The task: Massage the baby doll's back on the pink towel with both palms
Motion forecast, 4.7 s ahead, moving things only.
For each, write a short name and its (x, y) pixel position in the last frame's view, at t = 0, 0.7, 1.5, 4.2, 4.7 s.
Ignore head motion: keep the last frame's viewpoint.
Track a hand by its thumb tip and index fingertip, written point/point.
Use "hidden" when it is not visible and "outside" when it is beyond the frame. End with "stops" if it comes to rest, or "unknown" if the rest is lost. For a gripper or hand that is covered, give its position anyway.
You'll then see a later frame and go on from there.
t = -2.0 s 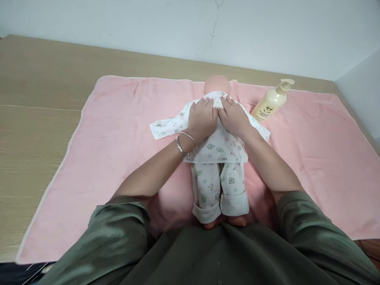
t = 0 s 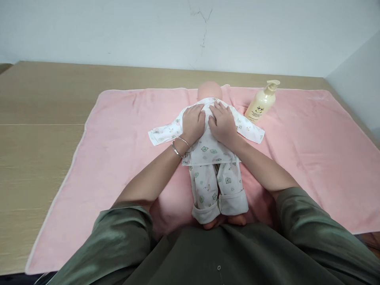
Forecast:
left hand: (202, 112)/(206, 107) (202, 103)/(207, 97) (242, 66)/(255, 78) unknown
right hand: (214, 115)/(208, 106) (234, 92)/(220, 81) (256, 74)/(256, 76) outside/(156, 168) unknown

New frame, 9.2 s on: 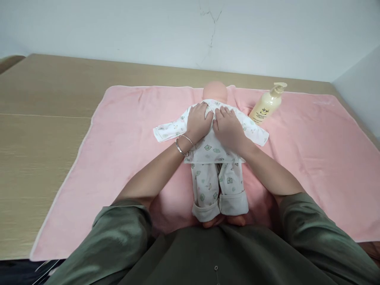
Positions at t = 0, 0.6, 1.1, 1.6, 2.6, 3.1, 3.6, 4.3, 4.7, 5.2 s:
left hand: (208, 111)/(210, 106) (210, 112)/(209, 104) (213, 116)/(211, 106) (212, 116)/(210, 107) (211, 113)/(209, 109) (212, 113)/(209, 108) (211, 113)/(208, 105) (209, 111)/(210, 105) (210, 111)/(210, 105) (215, 75)/(234, 78)
right hand: (215, 120)/(215, 109) (217, 115)/(219, 103) (217, 116)/(217, 104) (217, 116)/(216, 104) (217, 116)/(217, 106) (217, 116)/(216, 104) (216, 117)/(216, 103) (219, 111)/(216, 98) (217, 116)/(213, 104) (269, 87)/(270, 63)

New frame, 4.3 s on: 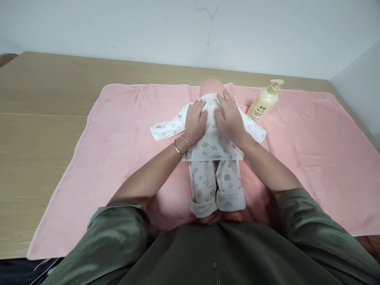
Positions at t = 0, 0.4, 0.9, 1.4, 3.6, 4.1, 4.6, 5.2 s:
left hand: (206, 109)/(207, 103) (207, 109)/(207, 103) (211, 72)/(230, 75) (251, 62)/(263, 68) (164, 64)/(254, 59) unknown
right hand: (216, 108)/(213, 96) (214, 113)/(210, 102) (265, 83)/(266, 60) unknown

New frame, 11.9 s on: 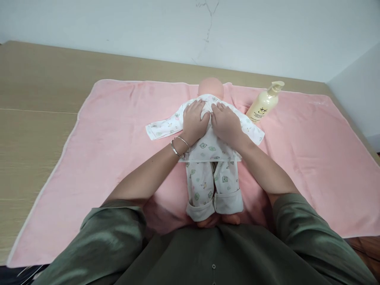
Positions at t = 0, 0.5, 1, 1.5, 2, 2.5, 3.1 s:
left hand: (207, 113)/(207, 102) (207, 113)/(207, 103) (205, 113)/(207, 103) (205, 113)/(207, 104) (204, 113)/(209, 103) (255, 59)/(258, 71) (216, 81)/(237, 76)
right hand: (214, 114)/(212, 105) (213, 114)/(213, 102) (214, 113)/(209, 102) (212, 113)/(211, 101) (217, 111)/(214, 94) (253, 83)/(259, 75) (248, 81)/(257, 82)

